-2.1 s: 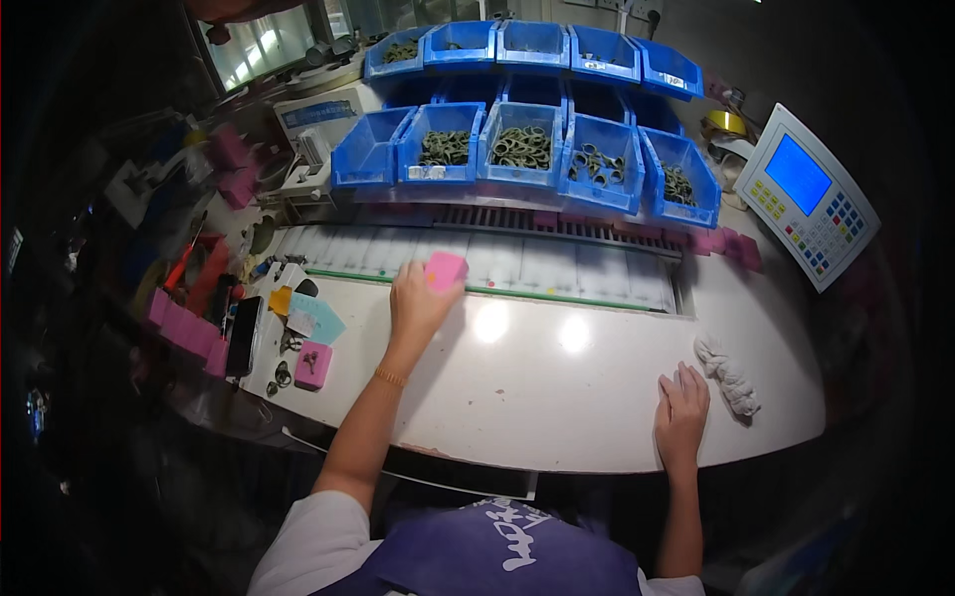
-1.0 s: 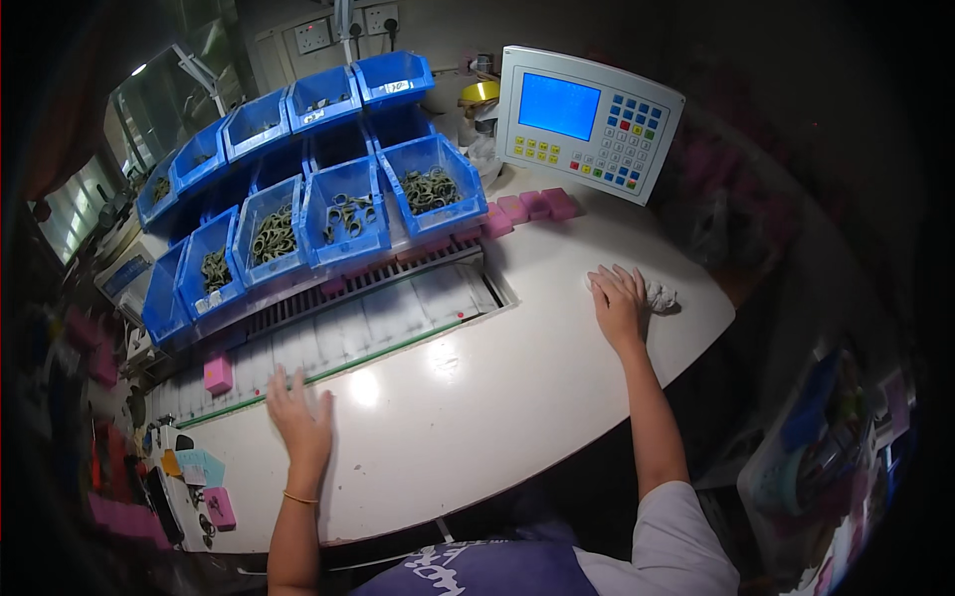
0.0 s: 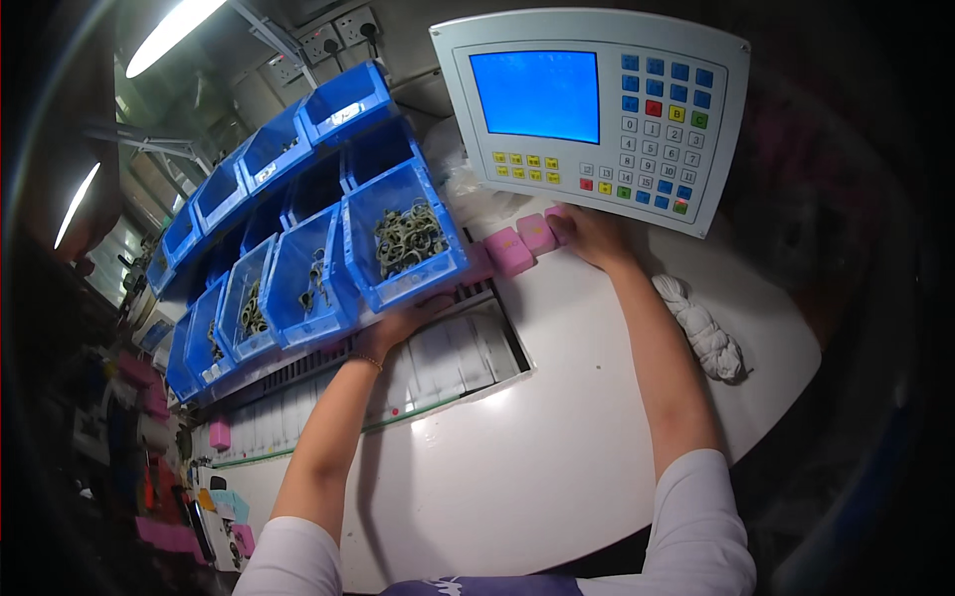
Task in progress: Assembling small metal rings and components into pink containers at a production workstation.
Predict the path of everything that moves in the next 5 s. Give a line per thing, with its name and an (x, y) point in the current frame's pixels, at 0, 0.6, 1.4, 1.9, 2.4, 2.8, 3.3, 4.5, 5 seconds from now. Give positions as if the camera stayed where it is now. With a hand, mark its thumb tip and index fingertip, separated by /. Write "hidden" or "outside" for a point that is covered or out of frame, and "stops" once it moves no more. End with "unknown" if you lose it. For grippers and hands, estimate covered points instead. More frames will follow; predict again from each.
pink rubber mold block: (561, 223) (612, 271) (461, 423) (461, 423) (441, 541) outside (370, 545) (376, 548) (387, 543)
pink rubber mold block: (536, 234) (579, 296) (415, 440) stops
pink rubber mold block: (509, 250) (556, 315) (385, 450) stops
pink rubber mold block: (475, 264) (525, 338) (356, 459) stops
pink rubber mold block: hidden (486, 348) (338, 465) stops
pink rubber mold block: hidden (451, 356) (303, 465) stops
left hand: (447, 305)/(442, 285) (470, 383)/(430, 337) (383, 487)/(340, 427) (409, 555)/(403, 544) outside/(430, 595) outside/(387, 582) (402, 547)/(365, 522) (409, 553)/(380, 533) (410, 554)/(380, 532)
right hand: (555, 219)/(559, 206) (559, 312)/(565, 280) (615, 330)/(630, 286) (506, 446)/(491, 370) (436, 558)/(440, 505) outside/(329, 578) (385, 559)/(373, 519) (378, 557)/(378, 526) (405, 541)/(397, 502)

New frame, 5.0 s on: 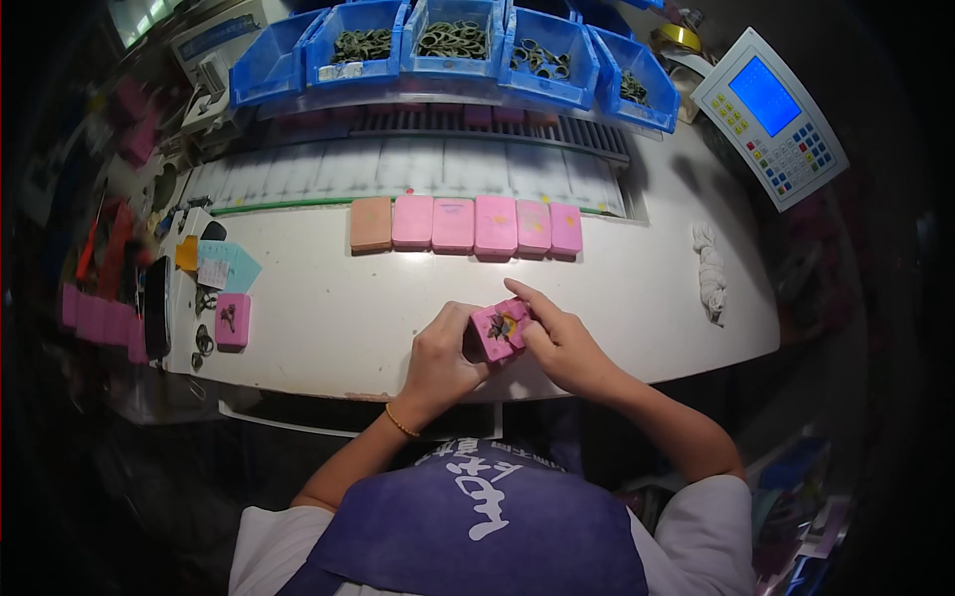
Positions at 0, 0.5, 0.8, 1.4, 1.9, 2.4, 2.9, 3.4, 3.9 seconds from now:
pink rubber mold block: (503, 329) (495, 332) (504, 327) (479, 333) (506, 321) (511, 315) (516, 319) (527, 324) (525, 324)
dark green ring: hidden hidden (488, 327) (463, 333) (516, 325) hidden hidden hidden hidden
left hand: (508, 352)/(486, 318) (511, 356)/(486, 307) (500, 356)/(478, 307) (462, 361)/(452, 305) (514, 348)/(505, 298) (531, 341)/(514, 299) (534, 342)/(512, 300) (545, 348)/(525, 308) (540, 343)/(512, 310)
right hand: (526, 330)/(513, 288) (514, 286)/(489, 304) (555, 283)/(533, 302) (496, 360)/(498, 306) (512, 337)/(514, 305) (520, 326)/(527, 309) (532, 332)/(530, 315) (534, 331)/(539, 329) (563, 345)/(560, 347)

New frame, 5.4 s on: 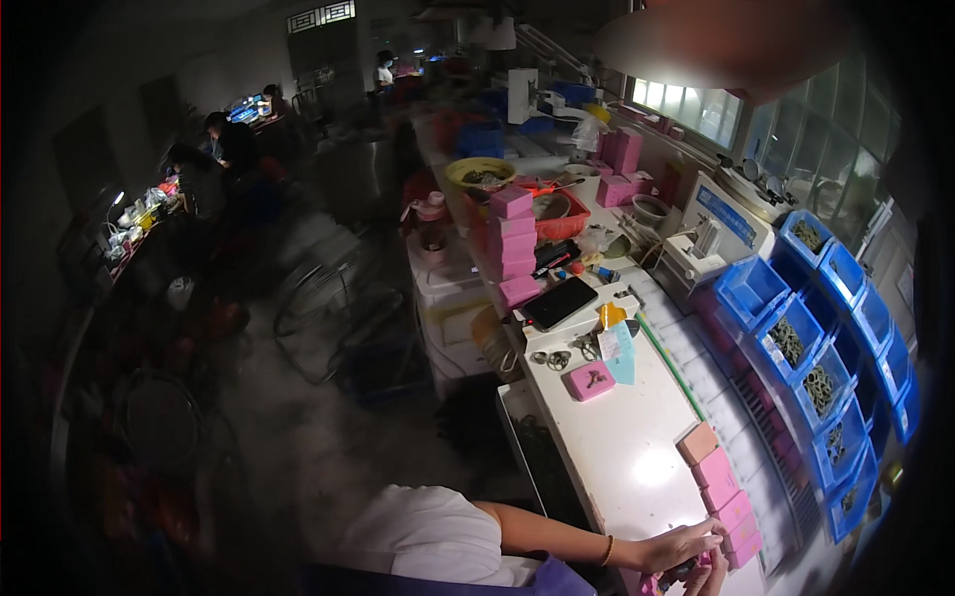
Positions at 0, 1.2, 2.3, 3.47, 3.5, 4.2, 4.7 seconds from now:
pink rubber mold block: (679, 574) (663, 553) (662, 549) (663, 552) (664, 552) (653, 555) (670, 525)
dark green ring: hidden (679, 558) (685, 543) (691, 546) (698, 548) (714, 564) (714, 564)
left hand: (716, 538)/(724, 533) (647, 570)/(674, 558) (646, 569)/(670, 546) (649, 573)/(669, 549) (649, 573)/(669, 549) (661, 547)/(649, 533) (686, 482)/(693, 522)
right hand: (709, 567)/(698, 556) (701, 536)/(685, 536) (669, 561)/(675, 557) (686, 558)/(694, 556) (693, 558)/(698, 557) (646, 577)/(661, 559) (638, 566)/(688, 536)

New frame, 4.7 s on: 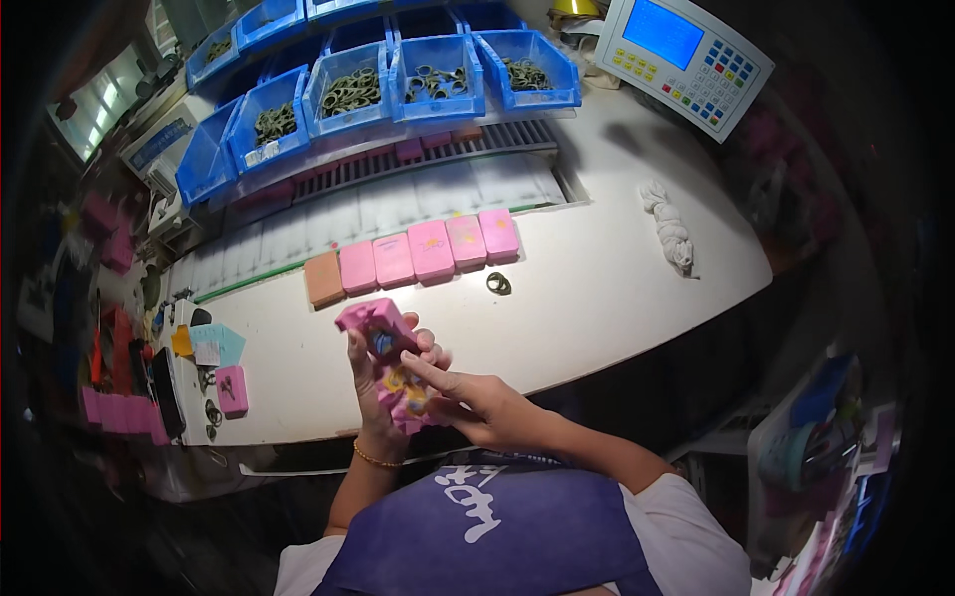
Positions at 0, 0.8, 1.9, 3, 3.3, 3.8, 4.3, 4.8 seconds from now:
pink rubber mold block: (391, 362) (421, 295) (419, 287) (488, 347) (449, 355) (349, 358) (334, 357) (334, 357)
knotted white cloth bundle: (668, 229) (533, 226) (569, 271) (594, 263) stops
dark green ring: (498, 283) (498, 283) (498, 283) (498, 283) (498, 283) (499, 283) (479, 334) (477, 346)
left hand: (341, 331)/(409, 319) (388, 256)/(425, 272) (371, 262)/(412, 263) (487, 364)/(466, 318) (442, 361)/(432, 326) (365, 342)/(348, 321) (460, 333)/(470, 343) (460, 354)/(472, 348)
right hand: (438, 407)/(413, 346) (531, 272)/(508, 244) (512, 333)/(504, 275) (493, 362)/(484, 318) (492, 345)/(484, 308) (492, 296)/(504, 269) (487, 349)/(475, 311) (494, 333)/(473, 312)

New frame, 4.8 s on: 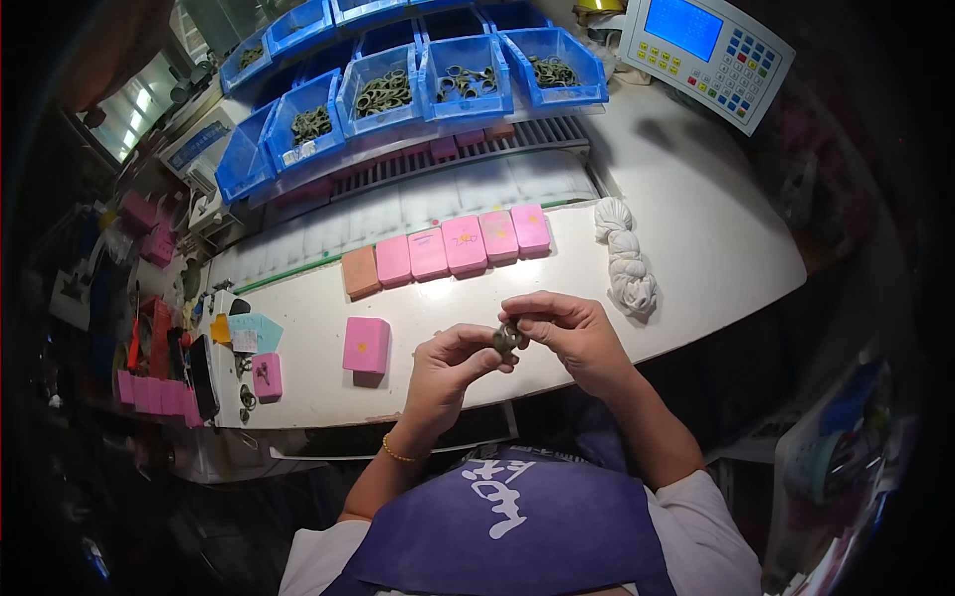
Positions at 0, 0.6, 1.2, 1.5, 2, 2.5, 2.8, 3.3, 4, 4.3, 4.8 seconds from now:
left hand: (488, 345)/(500, 340) (484, 341)/(499, 330) (499, 356)/(504, 340) (501, 361)/(504, 340) (502, 358)/(506, 337) (506, 364)/(508, 344) (514, 370)/(512, 350) (513, 365)/(511, 344) (516, 367)/(514, 344) (516, 371)/(514, 347) (495, 344)/(503, 339)
right hand: (522, 325)/(502, 304) (522, 349)/(512, 321) (523, 352)/(514, 322) (525, 352)/(514, 325) (521, 348)/(521, 323) (525, 347)/(523, 327) (532, 344)/(526, 327) (533, 344)/(525, 319) (528, 348)/(520, 321) (526, 350)/(519, 322) (572, 308)/(559, 301)

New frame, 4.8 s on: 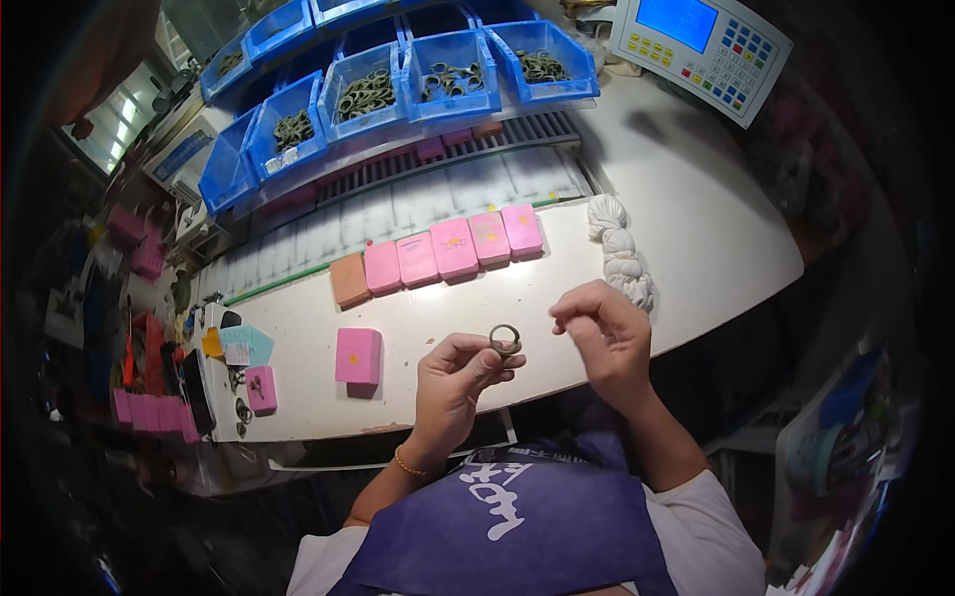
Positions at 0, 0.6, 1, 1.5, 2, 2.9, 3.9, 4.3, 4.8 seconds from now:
pink rubber mold block: (358, 356) (358, 356) (358, 356) (351, 337) (291, 226) (192, 273) stops
pink rubber mold block: (522, 231) (522, 231) (522, 231) (522, 231) (522, 231) (522, 231) (538, 233) (463, 353) (385, 342)
dark green ring: (504, 340) (489, 314) hidden hidden hidden hidden hidden hidden hidden
left hand: (490, 352)/(498, 346) (472, 319)/(482, 323) (521, 66)/(524, 76) (396, 333)/(368, 311) (323, 227)/(294, 212) (525, 349)/(529, 340) (494, 378)/(509, 378) (479, 367)/(478, 333) (414, 347)/(388, 326)
right hand: (567, 313)/(554, 306) (581, 287)/(571, 272) (584, 293)/(576, 277) (596, 288)/(591, 276) (598, 297)/(584, 296) (528, 348)/(527, 312) (538, 267)/(540, 199) (531, 303)/(540, 246) (448, 445)/(431, 418)

